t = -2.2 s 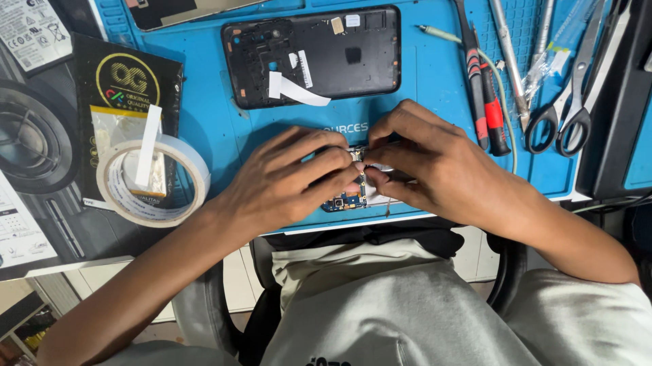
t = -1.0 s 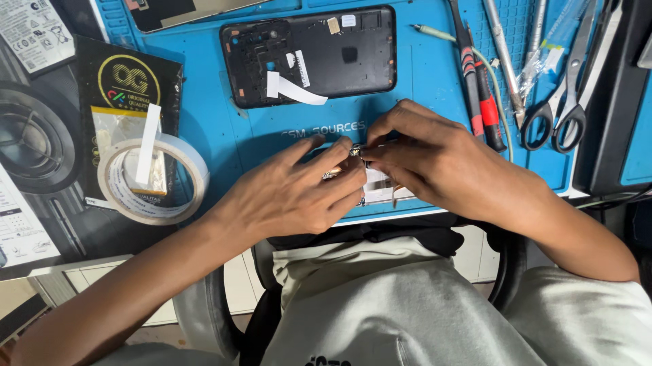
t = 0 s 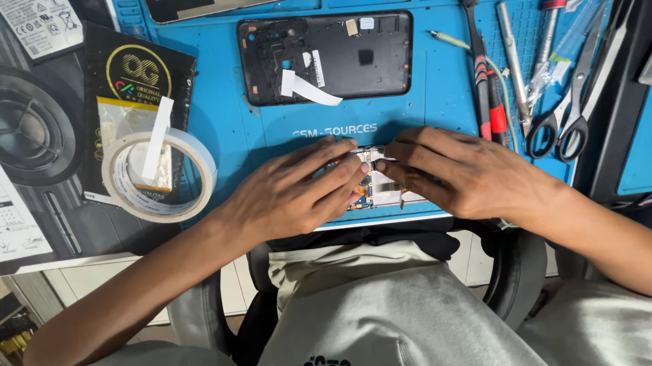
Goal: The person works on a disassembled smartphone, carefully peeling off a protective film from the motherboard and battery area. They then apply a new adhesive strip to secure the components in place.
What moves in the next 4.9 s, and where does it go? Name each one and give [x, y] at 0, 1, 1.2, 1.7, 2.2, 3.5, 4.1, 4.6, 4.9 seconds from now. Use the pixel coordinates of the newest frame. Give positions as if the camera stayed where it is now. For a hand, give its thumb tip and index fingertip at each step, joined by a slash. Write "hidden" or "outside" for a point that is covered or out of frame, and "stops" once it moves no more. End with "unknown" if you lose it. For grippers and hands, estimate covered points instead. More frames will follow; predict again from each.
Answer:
right hand: [409, 183]/[384, 161] [416, 186]/[390, 167] [416, 181]/[387, 162] [417, 173]/[393, 170] [412, 182]/[389, 168] [418, 171]/[390, 160] [413, 185]/[388, 169] [414, 190]/[402, 176] [408, 184]/[382, 165]

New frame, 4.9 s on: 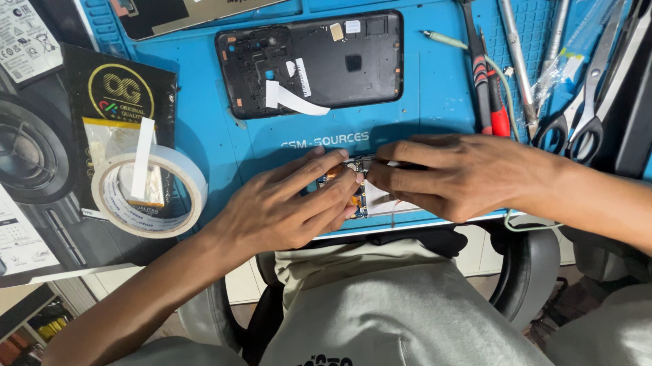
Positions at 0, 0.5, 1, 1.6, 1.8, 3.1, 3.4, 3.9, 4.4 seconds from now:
left hand: [352, 214]/[352, 182] [354, 213]/[349, 184] [354, 210]/[354, 182] [352, 210]/[350, 182] [350, 211]/[350, 182] [345, 197]/[336, 177] [345, 190]/[356, 179] stops
right hand: [405, 192]/[375, 173] [421, 185]/[402, 179] [415, 189]/[383, 178] [408, 186]/[383, 176] [403, 184]/[374, 177] [409, 172]/[346, 160] [410, 183]/[370, 170] [413, 196]/[378, 179] [403, 195]/[373, 176]

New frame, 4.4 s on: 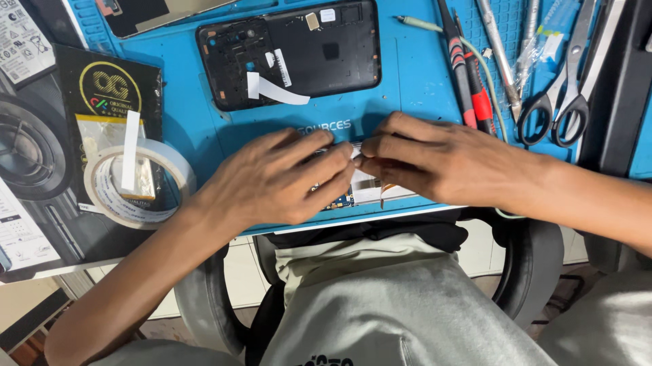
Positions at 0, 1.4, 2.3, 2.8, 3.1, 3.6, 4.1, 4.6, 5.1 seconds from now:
thin white antenna cable: [358, 150] hidden hidden [370, 146] stops
left hand: [336, 179]/[342, 165] [339, 173]/[342, 160] [356, 171]/[355, 156] [333, 169]/[309, 166] [331, 172]/[307, 170] [331, 166]/[314, 165] [324, 168]/[317, 157] [338, 165]/[340, 155] [341, 177]/[345, 159]
right hand: [388, 181]/[356, 162] [375, 180]/[375, 160] [380, 175]/[382, 161] [378, 177]/[377, 161] stops

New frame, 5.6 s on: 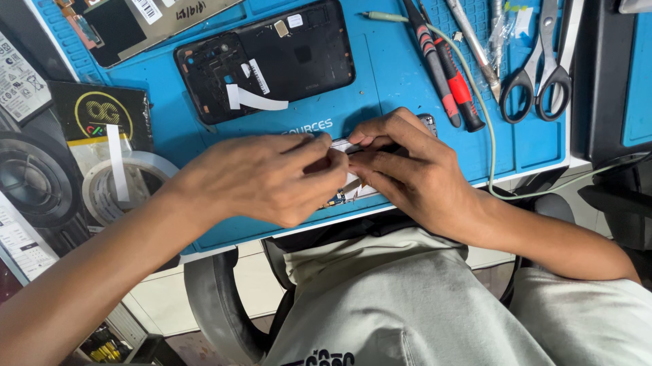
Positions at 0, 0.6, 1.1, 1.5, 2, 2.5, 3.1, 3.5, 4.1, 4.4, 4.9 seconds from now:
left hand: [319, 171]/[320, 162] [320, 175]/[323, 163] [310, 183]/[309, 176] [322, 191]/[322, 171] [329, 196]/[325, 175] [325, 195]/[325, 170] [334, 210]/[321, 177] [329, 204]/[324, 171] [338, 206]/[320, 177] [328, 196]/[320, 169] [325, 204]/[315, 178]
right hand: [355, 177]/[349, 156] [349, 176]/[346, 157] [349, 173]/[343, 156] [348, 173]/[344, 157] [349, 175]/[343, 156] [349, 173]/[337, 155] [347, 178]/[341, 161] [347, 176]/[337, 159] [352, 176]/[346, 159] [368, 184]/[348, 156] [361, 184]/[344, 155]

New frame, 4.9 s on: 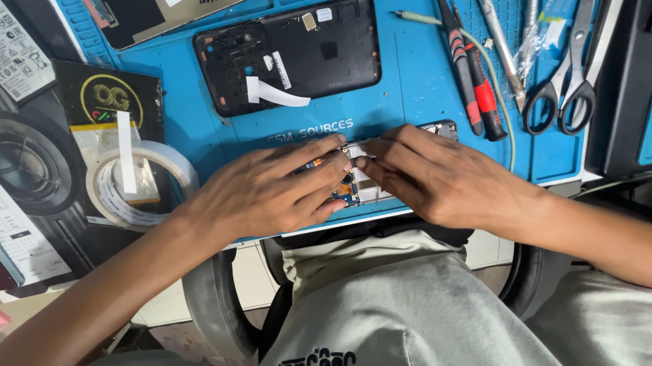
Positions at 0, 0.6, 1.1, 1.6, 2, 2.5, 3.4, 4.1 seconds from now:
right hand: [379, 184]/[365, 155] [389, 188]/[363, 159] [403, 183]/[369, 164] [403, 179]/[371, 167] [405, 170]/[382, 166] [394, 179]/[361, 162] [398, 173]/[363, 156] [407, 174]/[383, 164]

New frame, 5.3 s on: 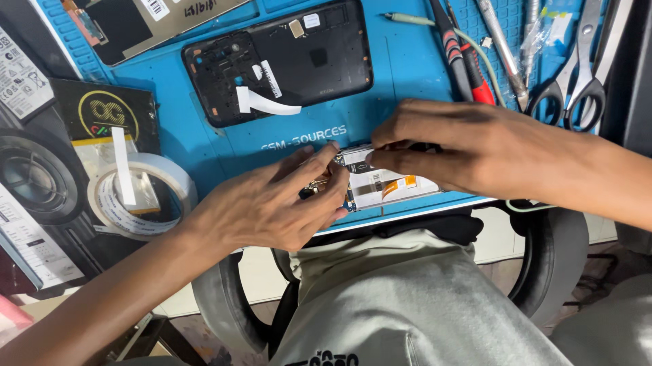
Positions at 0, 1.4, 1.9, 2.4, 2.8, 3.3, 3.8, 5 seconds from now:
left hand: [342, 215]/[320, 177] [341, 204]/[321, 183] [336, 204]/[334, 178] [336, 218]/[333, 176] [367, 252]/[327, 193] [372, 225]/[335, 190] [361, 222]/[339, 171] [345, 202]/[328, 171]
right hand: [422, 176]/[373, 158] [394, 179]/[369, 159] [387, 176]/[353, 162] [393, 179]/[355, 165] [392, 185]/[368, 168] [390, 184]/[377, 165] [388, 187]/[377, 164] [397, 172]/[356, 160]

